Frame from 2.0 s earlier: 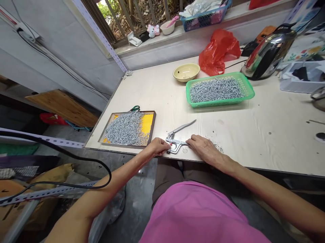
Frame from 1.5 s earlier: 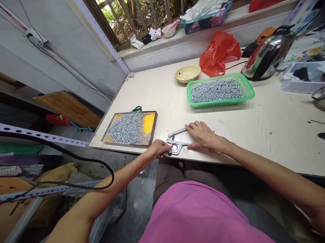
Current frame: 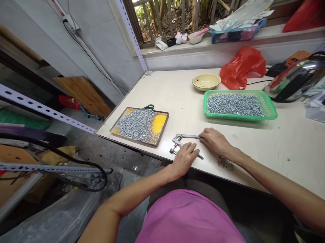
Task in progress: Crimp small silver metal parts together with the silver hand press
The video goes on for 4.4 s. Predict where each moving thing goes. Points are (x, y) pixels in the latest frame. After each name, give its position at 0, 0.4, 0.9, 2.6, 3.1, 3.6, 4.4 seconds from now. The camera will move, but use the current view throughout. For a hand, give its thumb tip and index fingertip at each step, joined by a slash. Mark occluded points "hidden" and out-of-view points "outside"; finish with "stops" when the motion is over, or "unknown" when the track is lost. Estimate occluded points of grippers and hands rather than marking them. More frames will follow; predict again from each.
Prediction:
left hand: (195, 155)/(199, 152) (197, 156)/(200, 153) (157, 125)/(159, 128) (159, 137)/(162, 137) unknown
right hand: (200, 137)/(200, 138) (183, 139)/(183, 139) (178, 124)/(176, 124) unknown

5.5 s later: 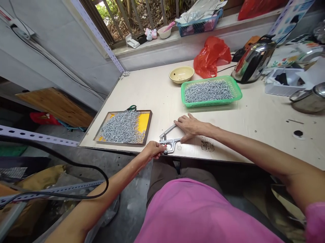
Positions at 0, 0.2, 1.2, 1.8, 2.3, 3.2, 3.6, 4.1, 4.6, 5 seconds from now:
silver hand press pliers: (172, 142) (171, 141) (176, 135) (165, 137) (165, 134) (170, 137) (169, 138) (169, 139) (169, 142) (170, 142)
left hand: (170, 147)/(162, 151) (168, 148)/(163, 153) (176, 138)/(174, 136) (180, 142)/(183, 139) (141, 133)/(144, 132) (153, 133)/(154, 134) (163, 139)/(162, 142) (163, 142)/(160, 146) (166, 147)/(159, 151) (165, 147)/(159, 151)
right hand: (180, 141)/(175, 123) (180, 141)/(180, 130) (179, 136)/(181, 135) (178, 121)/(178, 122) (154, 141)/(155, 141) (182, 141)/(179, 141) (183, 141)/(180, 143) (183, 141)/(180, 143) (178, 146)/(173, 128) (177, 145)/(173, 129)

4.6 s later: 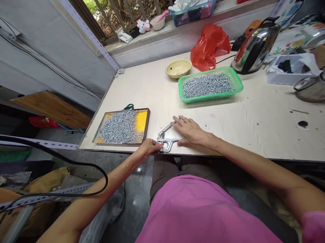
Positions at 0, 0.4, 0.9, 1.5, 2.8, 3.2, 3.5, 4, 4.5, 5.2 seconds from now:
silver hand press pliers: (169, 141) (170, 141) (174, 139) (177, 135) hidden (162, 135) (163, 135) (162, 136) (167, 142) (167, 142)
left hand: (166, 147)/(160, 150) (165, 146)/(159, 150) (174, 143)/(174, 131) (177, 138)/(175, 135) unknown
right hand: (178, 144)/(172, 126) (177, 143)/(172, 128) (179, 143)/(173, 129) (182, 135)/(182, 135) (145, 136)/(147, 136) (188, 83)/(189, 75) (186, 83)/(194, 73) (196, 79)/(198, 72) (200, 83)/(204, 72) (173, 147)/(170, 139)

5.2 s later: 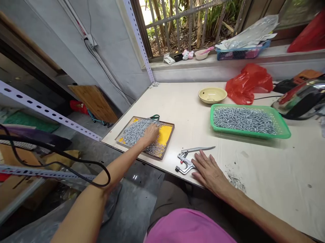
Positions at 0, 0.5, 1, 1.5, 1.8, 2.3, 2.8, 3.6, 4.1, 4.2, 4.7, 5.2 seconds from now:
silver hand press pliers: (189, 164) (195, 162) (196, 162) (197, 163) (197, 164) (194, 163) (194, 165) (196, 164) (198, 165) stops
left hand: (157, 131)/(158, 133) (188, 161)/(182, 161) (190, 167)/(186, 167) (190, 169)/(185, 168) (190, 171)/(186, 172) (192, 170)/(186, 172) (191, 172)/(187, 172) (187, 167)/(185, 169) (191, 176)/(192, 179) (192, 179)/(194, 181) (186, 167)/(186, 169) (187, 169)/(184, 171)
right hand: (194, 173)/(192, 161) (207, 165)/(203, 162) (209, 164)/(204, 162) (210, 165)/(203, 163) (210, 166)/(204, 164) (192, 168)/(186, 165) (193, 171)/(184, 166) (201, 166)/(192, 159) (206, 149)/(202, 147) (205, 148)/(203, 148) (205, 155)/(205, 155) (213, 170)/(211, 174)

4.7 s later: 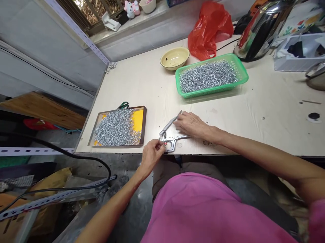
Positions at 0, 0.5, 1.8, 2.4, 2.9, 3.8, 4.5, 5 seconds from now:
silver hand press pliers: (173, 140) (174, 140) (174, 140) (182, 134) (181, 133) (169, 135) (170, 142) (170, 142)
left hand: (163, 147)/(164, 148) (165, 147)/(163, 151) (166, 146)/(164, 149) (181, 140)/(180, 128) (182, 137)/(179, 133) (183, 151)/(187, 146) (127, 126)/(126, 125) (135, 129)/(138, 129)
right hand: (178, 129)/(178, 128) (187, 139)/(186, 143) (181, 140)/(181, 130) (187, 138)/(187, 131) (185, 135)/(187, 133) (160, 147)/(162, 148) (199, 75)/(195, 64) (176, 130)/(174, 128)

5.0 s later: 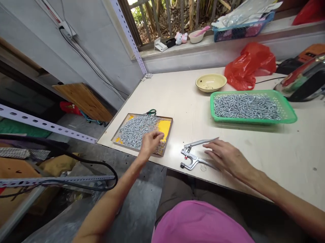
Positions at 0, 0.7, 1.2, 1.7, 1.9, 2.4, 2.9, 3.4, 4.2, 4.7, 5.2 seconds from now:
silver hand press pliers: (194, 159) (194, 157) (194, 157) (194, 157) (193, 159) (194, 159) (204, 156) (198, 150) (190, 155) (191, 151) (193, 159)
left hand: (163, 136)/(164, 136) (171, 153)/(173, 157) (189, 157)/(186, 159) (188, 160)/(183, 164) (187, 162)/(183, 166) (184, 160)/(181, 165) (204, 163)/(208, 147) (203, 154)/(197, 150) (221, 174)/(220, 162) (218, 177)/(219, 165) (156, 127)/(157, 128)
right hand: (209, 149)/(204, 147) (209, 164)/(206, 162) (209, 164)/(208, 163) (207, 166)/(206, 153) (207, 168)/(205, 143) (208, 164)/(206, 152) (210, 166)/(210, 151) (205, 152)/(207, 152) (202, 136)/(203, 136) (178, 161)/(178, 164) (252, 102)/(244, 96)

